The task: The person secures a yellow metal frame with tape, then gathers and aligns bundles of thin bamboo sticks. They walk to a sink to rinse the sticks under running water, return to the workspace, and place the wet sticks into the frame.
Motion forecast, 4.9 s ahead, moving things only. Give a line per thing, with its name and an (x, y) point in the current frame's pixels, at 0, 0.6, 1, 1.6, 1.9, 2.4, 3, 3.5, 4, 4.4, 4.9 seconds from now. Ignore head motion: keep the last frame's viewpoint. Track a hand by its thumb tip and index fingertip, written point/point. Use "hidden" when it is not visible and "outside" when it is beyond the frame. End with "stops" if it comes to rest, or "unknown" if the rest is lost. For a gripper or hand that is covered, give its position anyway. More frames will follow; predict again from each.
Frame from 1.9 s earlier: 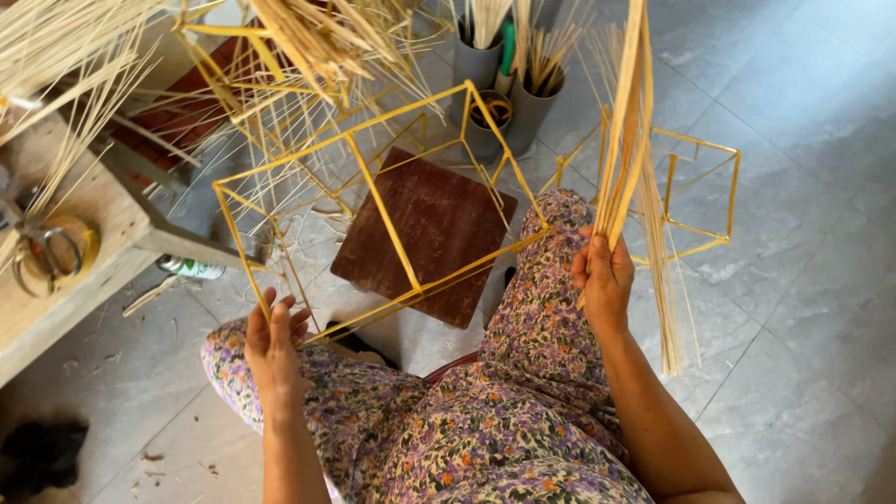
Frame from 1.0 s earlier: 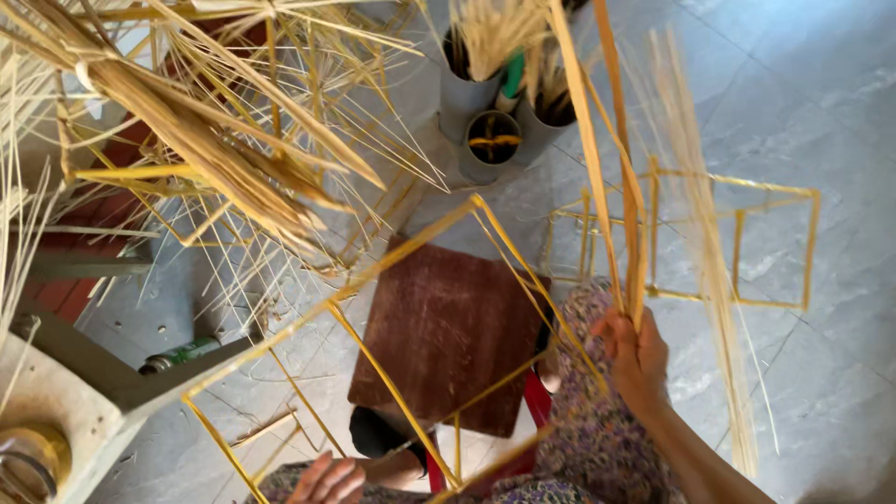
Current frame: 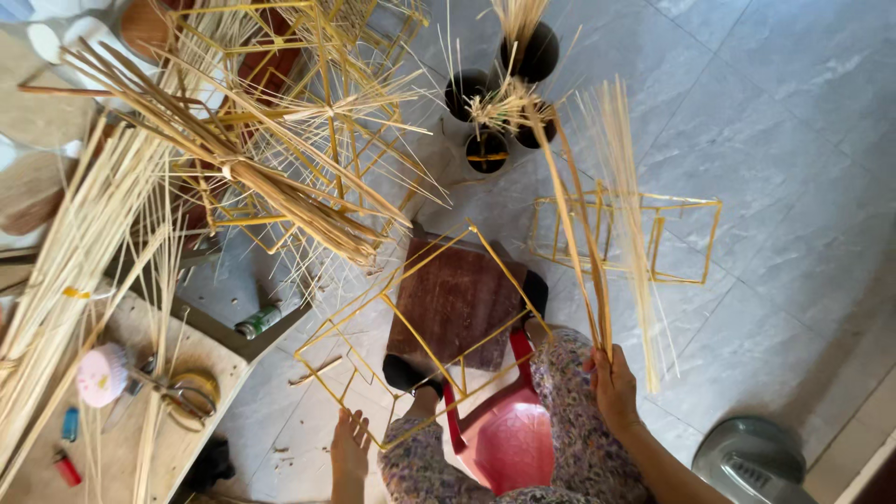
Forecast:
bunch of flat tan bamboo strips: (582, 245) (837, 241) outside outside outside outside outside outside outside outside outside
left hand: (335, 402)/(346, 396) (352, 389)/(335, 388) (336, 395)/(337, 373) (578, 381)/(571, 359) (778, 419)/(769, 398) outside outside outside outside outside unknown
right hand: (598, 348)/(591, 354) (765, 382)/(745, 379) outside outside outside outside outside outside outside outside outside

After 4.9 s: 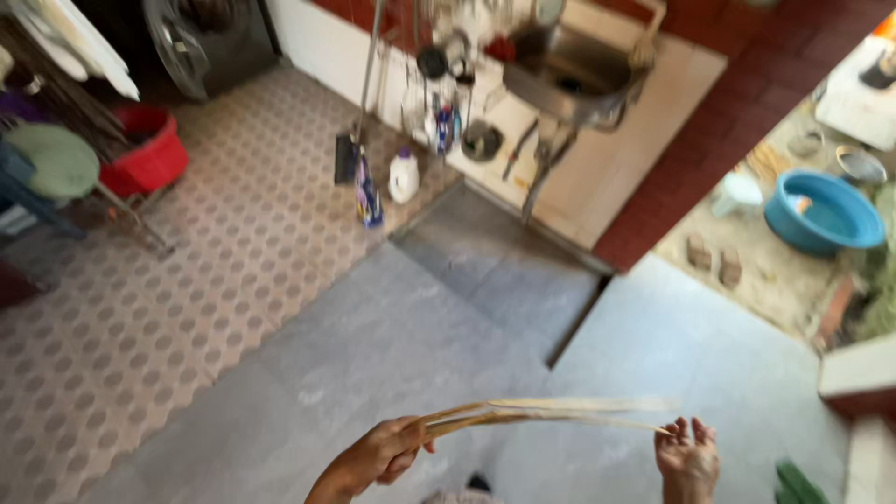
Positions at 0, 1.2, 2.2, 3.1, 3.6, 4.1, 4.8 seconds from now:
bunch of flat tan bamboo strips: (518, 410) (545, 74) (568, 69) (563, 58) (567, 95) (551, 76) (532, 72)
left hand: (418, 423)/(425, 449) (542, 99)/(552, 100) (577, 77)/(582, 76) (591, 71)/(597, 69) (567, 94)/(563, 109) (531, 85)/(532, 97) (507, 73)/(512, 86)
right hand: (711, 424)/(694, 416) (648, 168)/(640, 167) (661, 62)/(647, 74) (652, 74)/(653, 85) (570, 76)/(566, 77) (584, 63)/(569, 70) (595, 66)/(571, 70)

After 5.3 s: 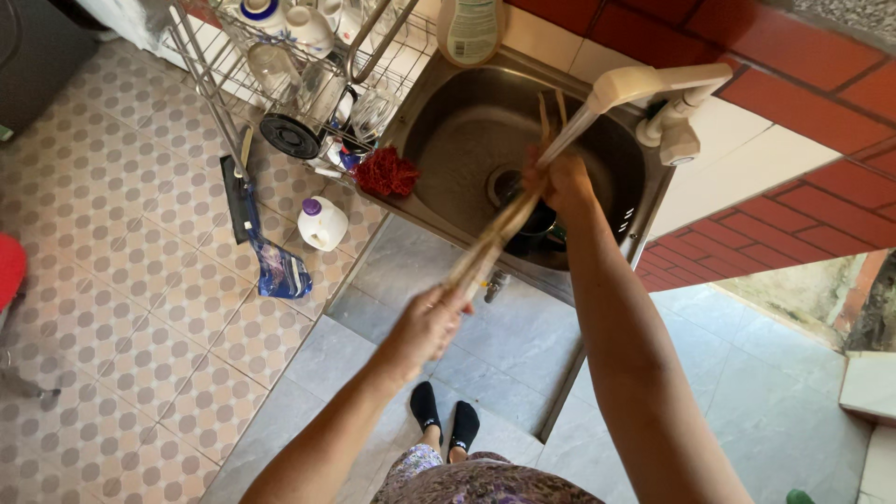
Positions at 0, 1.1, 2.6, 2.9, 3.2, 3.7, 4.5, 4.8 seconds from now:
bunch of flat tan bamboo strips: (504, 227) (508, 173) (406, 471) (278, 492) outside (388, 427) outside outside
left hand: (464, 290)/(472, 317) (525, 196)/(534, 209) outside outside outside outside outside outside
right hand: (542, 147)/(533, 148) (658, 152)/(702, 120) (472, 316)/(458, 334) (341, 456)/(324, 451) outside (380, 445)/(389, 434) outside outside

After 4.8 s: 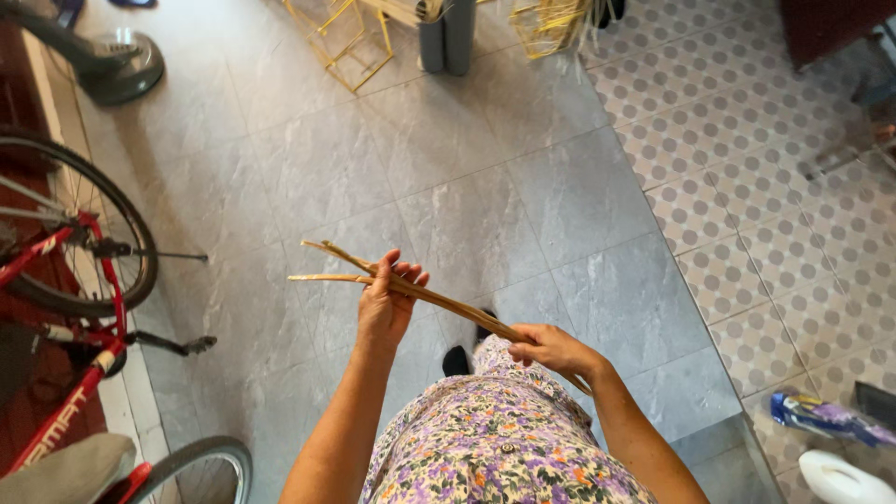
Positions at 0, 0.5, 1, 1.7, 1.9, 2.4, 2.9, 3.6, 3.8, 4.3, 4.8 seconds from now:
bunch of flat tan bamboo strips: (427, 295) (392, 207) (343, 186) (238, 111) (226, 70) outside (261, 4) outside outside outside outside
left hand: (382, 262)/(395, 253) (380, 196)/(390, 195) (322, 177)/(335, 178) (225, 108)/(237, 111) (219, 69)/(228, 71) outside outside outside outside outside outside
right hand: (509, 345)/(497, 340) (438, 220)/(439, 236) (369, 184)/(374, 199) (259, 105)/(260, 120) (237, 65)/(239, 77) outside (254, 2)/(254, 16) outside outside outside outside

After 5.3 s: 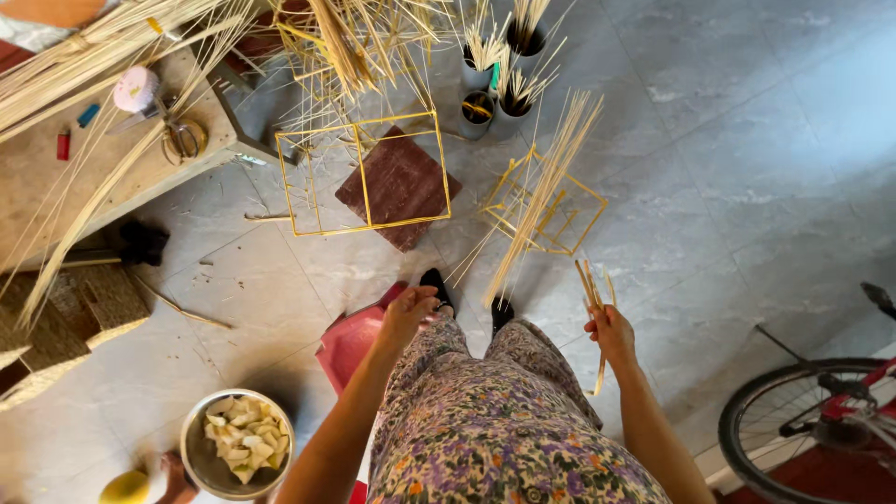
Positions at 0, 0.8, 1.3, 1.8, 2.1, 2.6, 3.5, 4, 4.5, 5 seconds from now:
bunch of flat tan bamboo strips: (598, 311) (637, 288) (535, 280) (448, 251) (301, 122) (309, 17) (302, 46) stops
single flat tan bamboo strip: hidden hidden hidden (545, 263) (523, 300) (453, 349) (474, 347) (473, 344) (473, 341) (473, 328)
red plastic chair: (350, 350) (350, 350) (350, 350) (350, 350) (350, 350) (350, 350) (350, 350) (385, 353) (388, 340) (401, 323)
left hand: (434, 297)/(437, 288) (597, 354)/(595, 321) (509, 304)/(506, 301) (392, 249)/(398, 239) (307, 113)/(307, 102) (357, 31)/outside (383, 326)/(403, 295) (384, 342)/(407, 317) (394, 335)/(416, 317) (396, 332)/(418, 310)
right hand: (593, 304)/(586, 307) (652, 283)/(635, 275) (619, 255)/(601, 245) (630, 276)/(622, 265) (585, 300)/(577, 299) (493, 316)/(483, 315) (484, 355)/(477, 362) (491, 350)/(485, 355) (489, 356)/(484, 356) (486, 338)/(476, 338)

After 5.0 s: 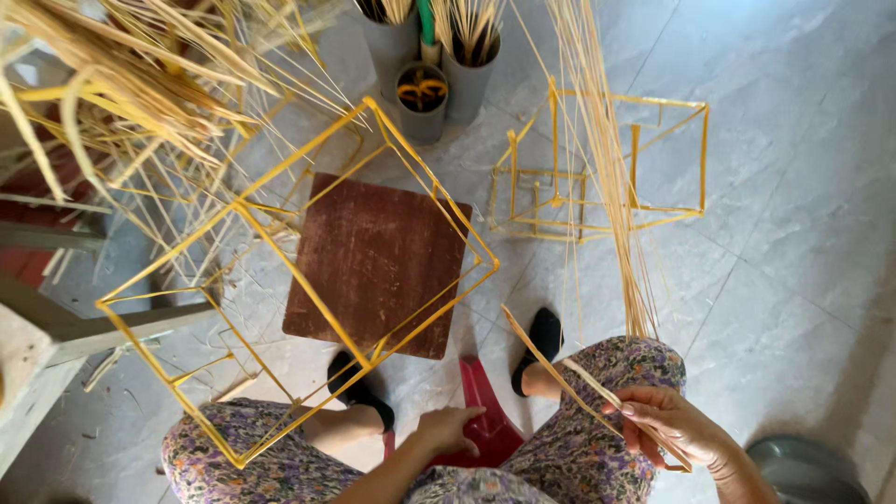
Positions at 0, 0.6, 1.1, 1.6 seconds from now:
single flat tan bamboo strip: (595, 395) (884, 470) (687, 287) (749, 337)
left hand: (480, 460)/(489, 403) (507, 337)/(505, 306) (625, 241)/(610, 237) (652, 244)/(630, 224)
right hand: (630, 401)/(609, 407) (889, 405)/(874, 364) (705, 261)/(717, 243) (826, 284)/(797, 267)

